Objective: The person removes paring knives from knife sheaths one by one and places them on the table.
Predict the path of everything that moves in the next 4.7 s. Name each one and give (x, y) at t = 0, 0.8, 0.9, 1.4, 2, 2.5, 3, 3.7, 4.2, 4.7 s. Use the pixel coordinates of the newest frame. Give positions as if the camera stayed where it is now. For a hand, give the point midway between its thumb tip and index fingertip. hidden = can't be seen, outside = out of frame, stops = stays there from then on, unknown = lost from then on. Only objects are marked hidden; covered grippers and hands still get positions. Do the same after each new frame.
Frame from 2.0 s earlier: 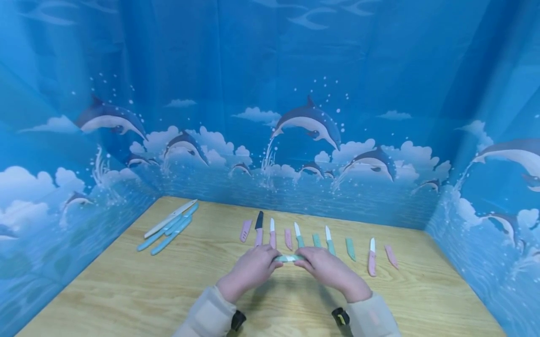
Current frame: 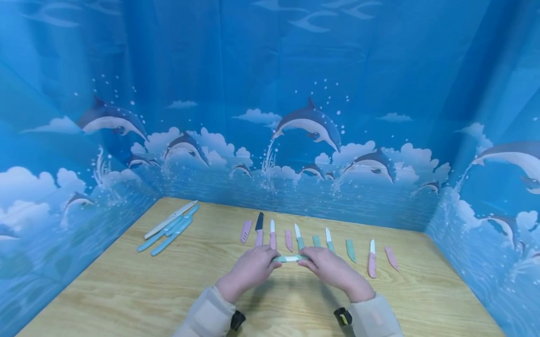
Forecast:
green-handled paring knife: (279, 259) (279, 259) (279, 259) (278, 258) (278, 258) (272, 253) (255, 247) (236, 273) stops
green knife sheath: (306, 258) (308, 258) (308, 258) (309, 257) (312, 257) (319, 251) (317, 252) (268, 280) (259, 288) (257, 291)
left hand: (280, 265) (280, 265) (280, 265) (279, 264) (278, 264) (272, 260) (255, 257) (235, 276) stops
right hand: (297, 262) (298, 262) (299, 262) (299, 261) (301, 260) (312, 255) (309, 254) (265, 287) (255, 293) (254, 294)

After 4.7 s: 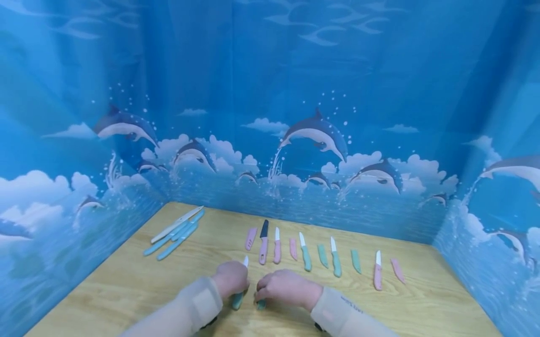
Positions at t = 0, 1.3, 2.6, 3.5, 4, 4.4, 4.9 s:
blue-handled paring knife: (177, 243) (177, 243) (177, 243) hidden hidden (192, 244) (205, 231)
blue knife sheath: (191, 230) (191, 230) (191, 230) hidden hidden (200, 234) (220, 222)
left hand: (240, 286) (241, 284) (185, 235) unknown
right hand: (258, 302) (258, 302) (258, 303) (258, 302) (258, 302) (258, 301) (270, 275)

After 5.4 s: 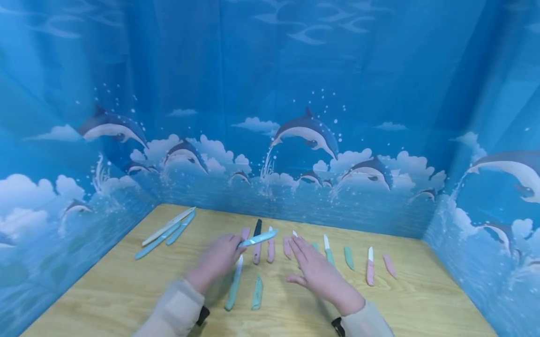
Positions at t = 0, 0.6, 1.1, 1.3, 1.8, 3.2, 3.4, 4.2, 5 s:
blue-handled paring knife: (246, 243) (272, 270) (276, 274) (277, 275) stops
blue knife sheath: (265, 237) (291, 267) (295, 272) (296, 273) (299, 275) (306, 274) stops
left hand: (244, 249) (275, 272) (279, 278) stops
right hand: (287, 261) (287, 269) (289, 275) (290, 278) (294, 280) (296, 279) stops

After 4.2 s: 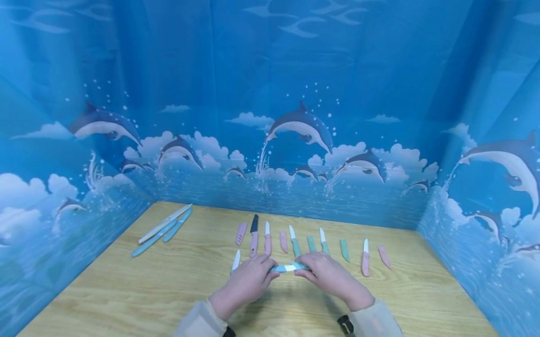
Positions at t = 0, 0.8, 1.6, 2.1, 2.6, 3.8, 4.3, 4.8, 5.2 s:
blue-handled paring knife: (278, 270) (277, 268) (277, 267) (277, 268) (276, 267) (265, 269) (273, 284) stops
blue knife sheath: (305, 267) (307, 266) (308, 264) (309, 264) (311, 264) (313, 261) (301, 284) (297, 293) (294, 290)
left hand: (277, 273) (277, 272) (276, 272) (276, 271) (275, 271) (265, 277) (272, 286) stops
right hand: (293, 271) (295, 270) (297, 269) (298, 269) (299, 269) (307, 263) (296, 290) (292, 298) (292, 295)

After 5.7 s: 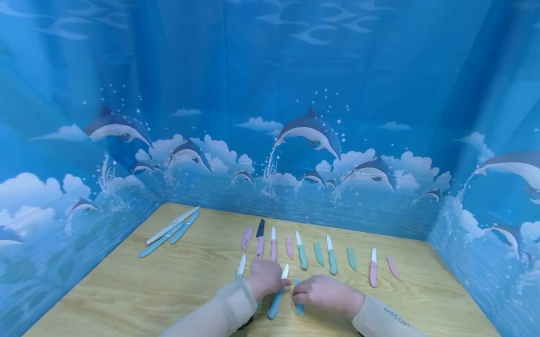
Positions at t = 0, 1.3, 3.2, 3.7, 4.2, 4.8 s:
blue-handled paring knife: (185, 227) (185, 227) hidden (211, 231) (252, 241) (271, 254)
blue knife sheath: (193, 217) (193, 217) hidden (230, 224) (271, 239) (289, 255)
left hand: (280, 282) (186, 226) unknown
right hand: (297, 302) (296, 302) (295, 272) (289, 264) (283, 255) (286, 262)

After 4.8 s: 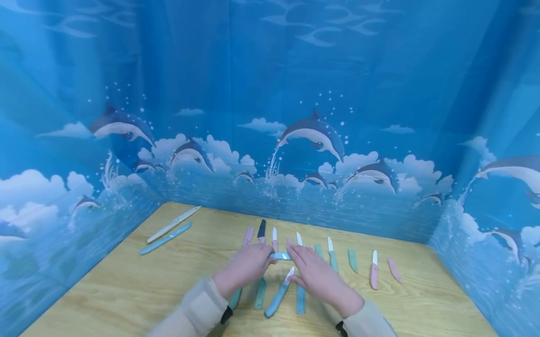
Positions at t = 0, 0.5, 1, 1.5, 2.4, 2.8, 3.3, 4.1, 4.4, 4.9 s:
blue-handled paring knife: (273, 256) (291, 269) (298, 278) stops
blue knife sheath: (291, 256) (308, 271) (316, 279) (318, 279) (320, 279) (321, 280) (321, 279) stops
left hand: (274, 261) (292, 273) (299, 281) stops
right hand: (288, 263) (302, 275) (310, 283) (311, 284) unknown

